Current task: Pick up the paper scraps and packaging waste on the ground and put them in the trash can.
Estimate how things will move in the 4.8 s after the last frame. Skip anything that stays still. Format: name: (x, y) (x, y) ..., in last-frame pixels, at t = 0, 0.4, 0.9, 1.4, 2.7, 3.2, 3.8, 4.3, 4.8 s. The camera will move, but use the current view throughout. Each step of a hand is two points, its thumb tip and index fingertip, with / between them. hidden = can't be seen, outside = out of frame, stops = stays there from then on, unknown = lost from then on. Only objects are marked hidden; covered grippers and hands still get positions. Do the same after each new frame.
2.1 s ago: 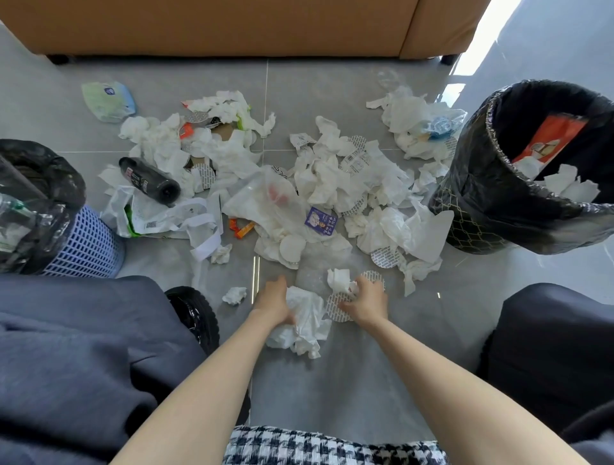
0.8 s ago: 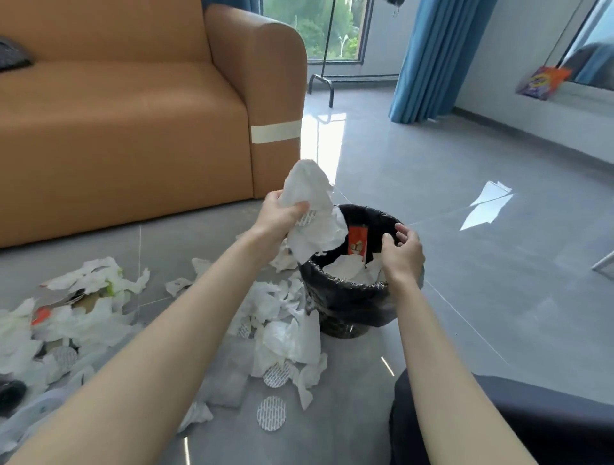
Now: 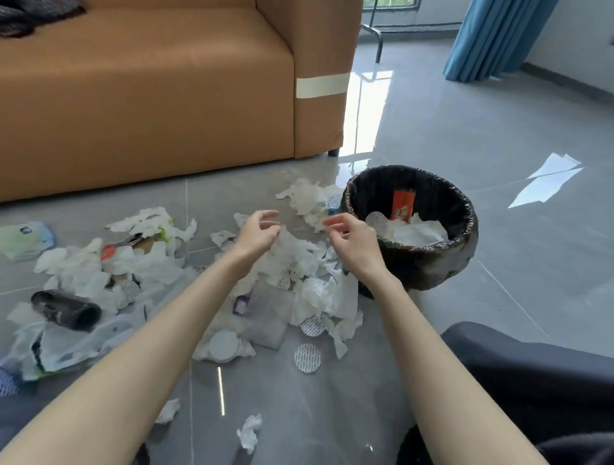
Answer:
black-lined trash can: (411, 230) (411, 230) (411, 230) (411, 230) (411, 230) (411, 230) (408, 233) (449, 241) (444, 240)
small twisted tissue: (249, 433) (249, 433) (242, 417) (207, 341) (267, 195) hidden hidden hidden hidden
printed round seal: (307, 358) (307, 358) (297, 371) (271, 340) (362, 191) hidden hidden hidden hidden
translucent flat pouch: (268, 316) (268, 316) (268, 316) (268, 316) (352, 180) (387, 215) (387, 215) hidden hidden
tissue with white round lid: (224, 346) (224, 346) (224, 346) (233, 344) (285, 193) hidden hidden hidden hidden
left hand: (275, 226)/(278, 212) (262, 389)/(256, 370) (249, 409)/(251, 394) (230, 340)/(212, 329) (292, 198)/(273, 187) (382, 198)/(366, 184) (285, 265)/(282, 257) (311, 268)/(310, 260) (295, 312)/(288, 291)
right hand: (333, 227)/(324, 222) (301, 350)/(293, 340) (306, 373)/(298, 350) (267, 336)/(272, 335) (363, 188)/(373, 179) (436, 198)/(441, 189) (375, 240)/(359, 209) (413, 243)/(400, 214) (324, 310)/(337, 282)

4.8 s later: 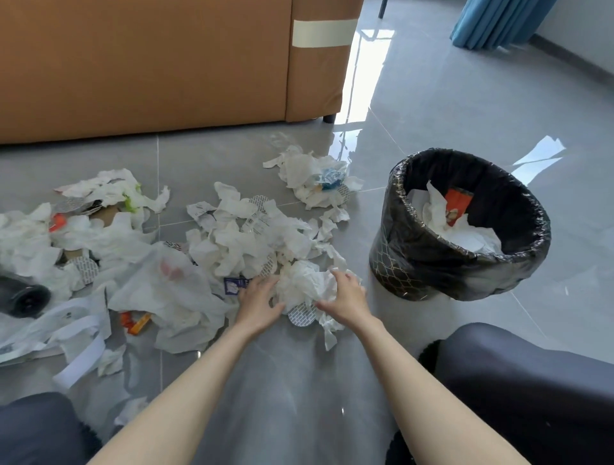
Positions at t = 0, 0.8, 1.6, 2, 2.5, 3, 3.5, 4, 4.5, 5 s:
bunch of tissues with printed seal: (305, 290) (307, 297) (294, 318) (307, 237) (485, 151) (474, 218) (474, 218) hidden hidden hidden
thin white plastic bag: (171, 292) (171, 292) (171, 292) (171, 292) (171, 292) (171, 292) (171, 292) (171, 292) (187, 310) (168, 290)
white round seal: hidden hidden hidden (291, 324) (291, 324) (291, 324) (291, 324) (285, 324) (264, 331) (245, 337)
left hand: (283, 301)/(276, 276) (305, 325)/(296, 275) (277, 332)/(278, 319) (295, 254)/(297, 246) (452, 167)/(451, 164) (410, 193)/(406, 165) (264, 235)/(263, 214) (227, 347)/(198, 294) (201, 348)/(216, 332) (183, 314)/(193, 296)
right hand: (316, 300)/(331, 269) (333, 303)/(337, 307) (309, 324)/(309, 318) (326, 242)/(325, 240) (503, 133)/(502, 150) (476, 184)/(488, 166) (320, 235)/(314, 224) (290, 338)/(290, 308) (280, 337)/(280, 327) (252, 352)/(259, 326)

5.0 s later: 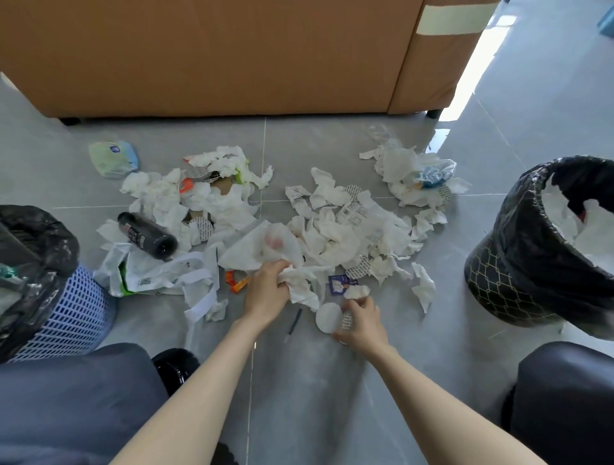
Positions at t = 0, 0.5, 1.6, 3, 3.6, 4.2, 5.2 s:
thin white plastic bag: (280, 259) (275, 251) (433, 130) outside outside outside hidden
white round seal: (329, 317) (349, 256) (537, 124) (596, 244) (596, 244) (596, 244) hidden
printed round seal: (344, 324) (339, 344) stops
crumpled white tissue strip: hidden hidden hidden hidden hidden (329, 280) (296, 287)
printed round seal with tissue scrap: (358, 267) (358, 267) (358, 267) (358, 267) (358, 267) (358, 267) (364, 287)
left hand: (285, 284)/(294, 269) (273, 276)/(279, 261) (397, 122)/(397, 125) (553, 216)/(558, 182) (495, 191)/(497, 158) (320, 257)/(314, 235) (292, 292)/(296, 277)
right hand: (335, 333)/(343, 311) (344, 264)/(346, 265) (518, 132)/(535, 128) (567, 263)/(561, 246) (595, 196)/(589, 179) (397, 263)/(395, 240) (370, 301)/(362, 300)

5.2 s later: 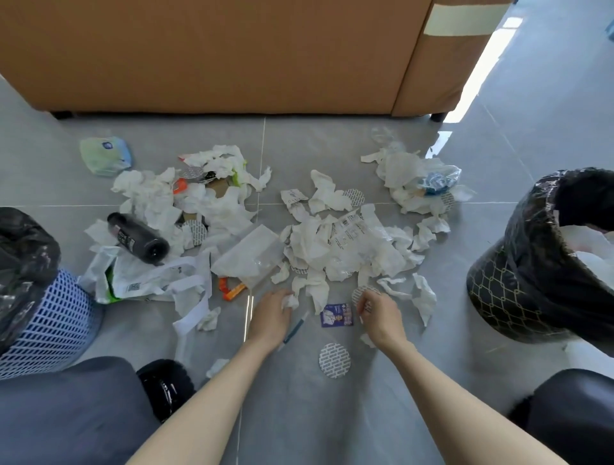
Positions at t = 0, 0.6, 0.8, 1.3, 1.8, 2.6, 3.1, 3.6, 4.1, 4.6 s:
printed round seal: (335, 360) (335, 360) (335, 360) (335, 360) (335, 360) (335, 360) (335, 360) (338, 358) (316, 355) (318, 270)
crumpled white tissue strip: (293, 297) (316, 290) (318, 295) (368, 194) outside outside outside hidden hidden hidden
printed round seal with tissue scrap: (364, 298) (382, 277) (385, 271) (459, 196) outside hidden hidden hidden hidden hidden
small purple packet: (337, 315) (337, 315) (337, 315) (337, 315) (337, 315) (337, 315) (337, 315) (337, 315) (338, 316) (327, 307)
small tissue wad: (368, 340) (368, 340) (368, 340) (368, 340) (368, 340) (368, 340) (368, 340) (379, 324) (348, 316) (344, 313)
left hand: (288, 302)/(292, 286) (316, 295)/(315, 272) (311, 293)/(313, 290) (370, 186)/(363, 188) outside (519, 175)/(525, 155) (327, 286)/(328, 267) (343, 366)/(330, 328) (318, 361)/(305, 341) (324, 275)/(307, 236)
right hand: (369, 313)/(361, 312) (375, 291)/(384, 289) (375, 284)/(386, 282) (436, 214)/(460, 216) outside outside (385, 329)/(379, 309) (375, 324)/(375, 323) (346, 323)/(344, 309) (359, 332)/(348, 306)

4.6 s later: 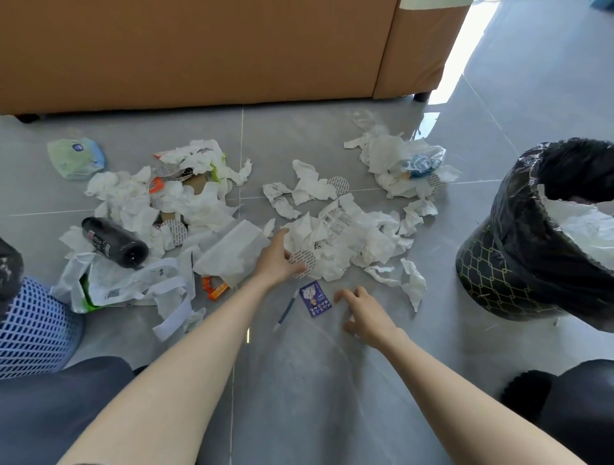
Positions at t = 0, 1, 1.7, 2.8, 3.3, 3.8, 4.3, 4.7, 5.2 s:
printed round seal: (303, 263) (299, 230) (332, 219) (470, 109) (603, 227) stops
small purple packet: (315, 299) (314, 305) (371, 293) (577, 150) hidden hidden hidden hidden hidden
small tissue wad: (332, 305) (324, 301) (389, 289) outside hidden hidden hidden hidden hidden
torn white tissue strip: (413, 284) (413, 284) (411, 287) outside hidden hidden hidden hidden hidden
clear printed plastic wrapper: (336, 225) (336, 225) (336, 225) (336, 225) (336, 225) (336, 225) (336, 225) (336, 225) (313, 255)
crumpled white tissue: hidden hidden hidden hidden hidden hidden hidden (384, 230) (370, 259)
left hand: (308, 267)/(289, 229) (306, 228)/(298, 227) (340, 215)/(333, 213) (499, 100)/(482, 100) outside/(589, 170) (507, 154)/(508, 139) (341, 235)/(332, 216) (345, 257)/(320, 220) (312, 256)/(299, 242)
right hand: (349, 322)/(336, 297) (317, 309)/(327, 300) (371, 295)/(389, 271) (577, 152)/(583, 146) outside (595, 170)/(584, 153) (392, 236)/(390, 216) (348, 235)/(363, 210) (356, 231)/(358, 238)

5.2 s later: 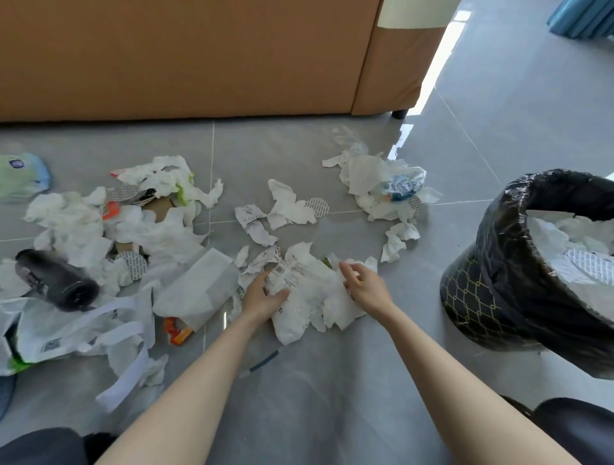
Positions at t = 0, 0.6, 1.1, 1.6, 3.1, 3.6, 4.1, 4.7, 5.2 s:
clear printed plastic wrapper: (291, 292) (253, 278) (247, 283) stops
crumpled white tissue: (353, 292) (356, 304) (367, 264) (369, 263) (583, 258) (567, 260) (585, 265) stops
crumpled white tissue: (321, 292) (321, 292) (298, 291) (305, 282) (542, 228) stops
folded white paper strip: hidden hidden (374, 313) (374, 313) (374, 313) (374, 313) (374, 313) (373, 305) (383, 298)
left hand: (290, 290)/(275, 272) (241, 272)/(227, 251) (313, 335)/(312, 286) (300, 281)/(306, 277) (572, 236)/(583, 199) (549, 227)/(560, 195) (425, 207)/(425, 178) (296, 342)/(285, 298) (279, 345)/(275, 320)
right hand: (337, 263)/(340, 268) (331, 306)/(330, 298) (372, 265)/(374, 267) (370, 264)/(372, 262) (525, 279)/(538, 237) (529, 290)/(532, 256) (511, 187)/(495, 170) (380, 340)/(364, 299) (385, 301)/(384, 296)

